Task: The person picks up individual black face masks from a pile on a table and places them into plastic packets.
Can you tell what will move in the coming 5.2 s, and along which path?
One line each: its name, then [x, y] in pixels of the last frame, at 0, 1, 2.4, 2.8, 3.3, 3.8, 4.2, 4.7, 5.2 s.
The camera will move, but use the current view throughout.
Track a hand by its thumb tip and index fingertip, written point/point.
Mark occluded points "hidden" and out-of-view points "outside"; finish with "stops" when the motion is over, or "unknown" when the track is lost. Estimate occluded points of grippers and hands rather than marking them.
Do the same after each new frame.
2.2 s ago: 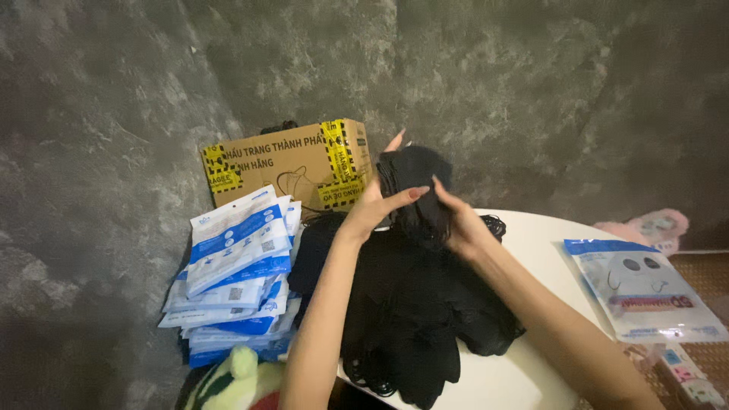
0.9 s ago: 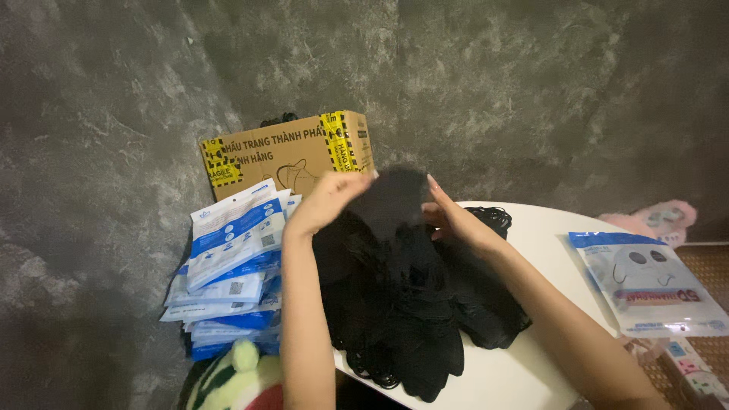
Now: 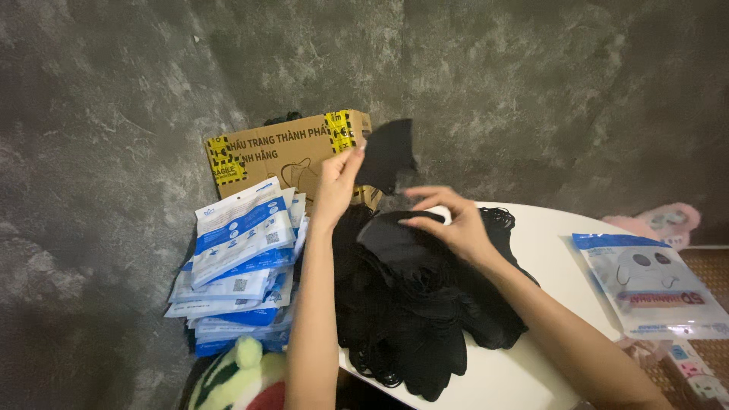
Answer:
stack of black face masks: [385, 155] [365, 148] [383, 152] [375, 148] [379, 153] [404, 170] [438, 200] [370, 147] [370, 149]
left hand: [356, 155]/[371, 159] [333, 142]/[338, 134] [360, 143]/[362, 135] [350, 150]/[352, 144] [355, 153]/[359, 148] [387, 151]/[390, 163] [408, 176]/[426, 185] [350, 144]/[350, 135] [351, 145]/[352, 139]
right hand: [405, 225]/[411, 210] [394, 230]/[399, 234] [412, 206]/[411, 207] [403, 233]/[417, 224] [414, 223]/[412, 222] [429, 200]/[435, 197] [444, 186]/[471, 196] [407, 208]/[410, 212] [406, 229]/[417, 222]

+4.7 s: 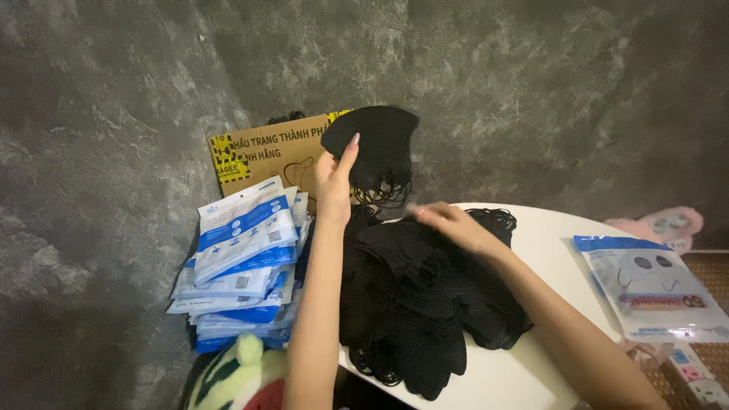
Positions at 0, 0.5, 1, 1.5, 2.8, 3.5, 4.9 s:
stack of black face masks: [374, 146] [373, 148] [413, 181] [422, 187] [433, 188] [393, 148] [437, 185]
left hand: [354, 143]/[354, 135] [355, 144]/[356, 138] [407, 160]/[399, 173] [419, 186]/[419, 178] [409, 185]/[411, 177] [383, 140]/[379, 131] [420, 164]/[433, 165]
right hand: [410, 206]/[412, 211] [408, 228]/[419, 221] [446, 186]/[452, 179] [471, 180]/[480, 174] [450, 181]/[468, 176] [408, 215]/[407, 217] [463, 174]/[472, 177]

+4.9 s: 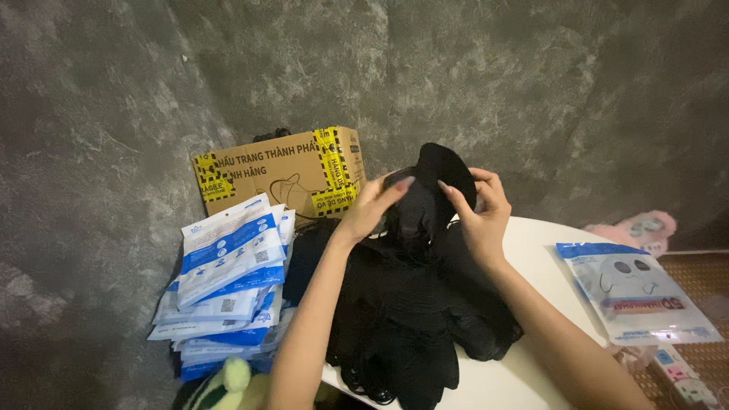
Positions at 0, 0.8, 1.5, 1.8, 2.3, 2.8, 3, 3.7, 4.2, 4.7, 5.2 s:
stack of black face masks: [421, 199] [420, 204] [383, 167] [360, 155] [362, 155] [398, 178] [420, 197] [404, 180] [369, 158] [368, 157] [426, 191]
left hand: [404, 179]/[417, 180] [420, 191]/[424, 184] [358, 154]/[357, 141] [331, 151]/[330, 138] [332, 148]/[332, 137] [382, 166]/[383, 164] [404, 182]/[411, 166] [379, 167]/[378, 155] [347, 148]/[341, 148] [353, 164]/[344, 160] [424, 189]/[419, 159]
right hand: [446, 188]/[455, 191] [441, 191]/[451, 186] [396, 261]/[404, 238] [407, 234]/[416, 232] [392, 248]/[382, 233] [431, 207]/[439, 205] [449, 187]/[462, 188] [401, 230]/[407, 233] [401, 248]/[407, 217] [440, 199]/[463, 162] [420, 204]/[454, 150]

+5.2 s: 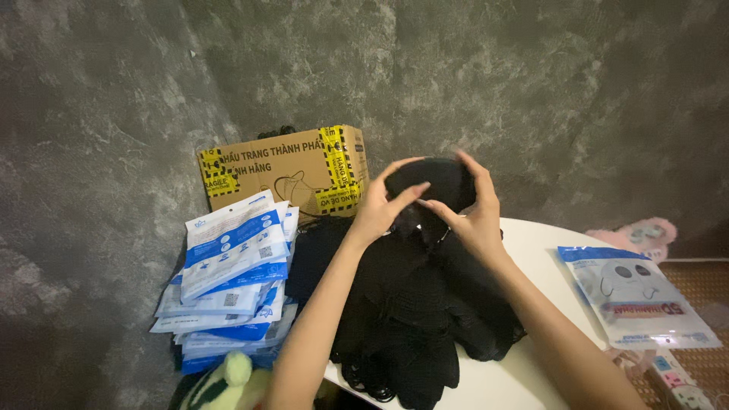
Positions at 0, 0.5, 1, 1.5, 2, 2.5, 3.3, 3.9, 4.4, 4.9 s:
stack of black face masks: [431, 191] [425, 182] [416, 207] [422, 207] [419, 208] [427, 203] [430, 185] [422, 199] [437, 194] [432, 203]
left hand: [430, 190]/[424, 160] [430, 191]/[414, 150] [431, 208]/[423, 172] [431, 200]/[424, 158] [428, 198]/[424, 182] [426, 198]/[423, 158] [406, 172]/[409, 168] [408, 181]/[413, 173] [427, 184]/[419, 172] [421, 191]/[429, 159]
right hand: [425, 204]/[460, 151] [441, 191]/[428, 193] [436, 205]/[415, 207] [434, 201]/[422, 210] [431, 204]/[419, 210] [432, 206]/[426, 206] [430, 204]/[457, 163] [438, 211]/[445, 178] [446, 191]/[439, 178] [437, 197]/[425, 193]

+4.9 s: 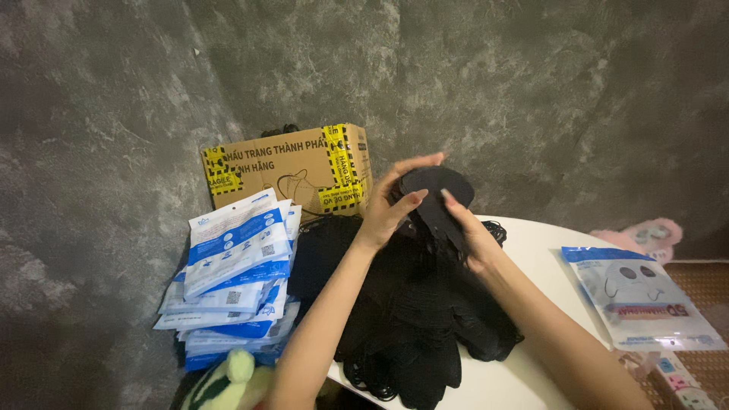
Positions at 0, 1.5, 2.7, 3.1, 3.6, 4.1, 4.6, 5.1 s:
stack of black face masks: [436, 202] [443, 200] [475, 206] [473, 202] [474, 199] [465, 201] [447, 203] [449, 198]
blue and white plastic packet: [238, 244] [316, 137] [431, 160] [431, 160] [442, 167] [439, 174] [411, 155] [428, 145]
left hand: [425, 190]/[433, 158] [313, 168]/[321, 145] [400, 183]/[427, 178] [399, 182]/[421, 170] [427, 195]/[434, 162] [417, 192]/[417, 178] [394, 191]/[388, 163] [401, 194]/[407, 162]
right hand: [441, 196]/[428, 192] [443, 189]/[441, 186] [491, 164]/[455, 166] [456, 184]/[452, 180] [455, 195]/[466, 199] [440, 196]/[452, 182] [443, 206]/[436, 170] [452, 207]/[449, 188]

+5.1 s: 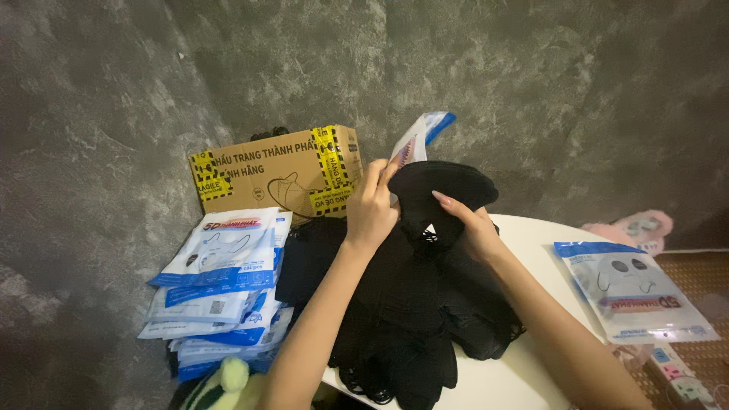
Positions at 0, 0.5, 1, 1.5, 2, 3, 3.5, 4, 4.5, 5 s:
stack of black face masks: [441, 195] [456, 189] [444, 208] [446, 206] [479, 183] [460, 187] [438, 179] [448, 175] [433, 177] [438, 166]
blue and white plastic packet: [417, 141] [424, 148] [414, 142] [402, 146] [433, 118] [410, 133] [390, 122] [409, 130] [402, 132] [429, 143]
left hand: [393, 191]/[398, 159] [410, 187]/[412, 165] [397, 174]/[384, 145] [390, 161]/[401, 162] [397, 163]/[387, 167] [438, 187]/[420, 168] [410, 177]/[399, 165] [436, 187]/[415, 165] [410, 168]/[396, 156] [441, 190]/[427, 169]
right hand: [444, 203]/[441, 184] [453, 187]/[456, 169] [433, 200]/[435, 186] [427, 210]/[416, 204] [476, 168]/[478, 154] [451, 172]/[430, 186] [451, 184]/[450, 187] [454, 187]/[455, 190] [433, 194]/[428, 197] [448, 186]/[442, 187]

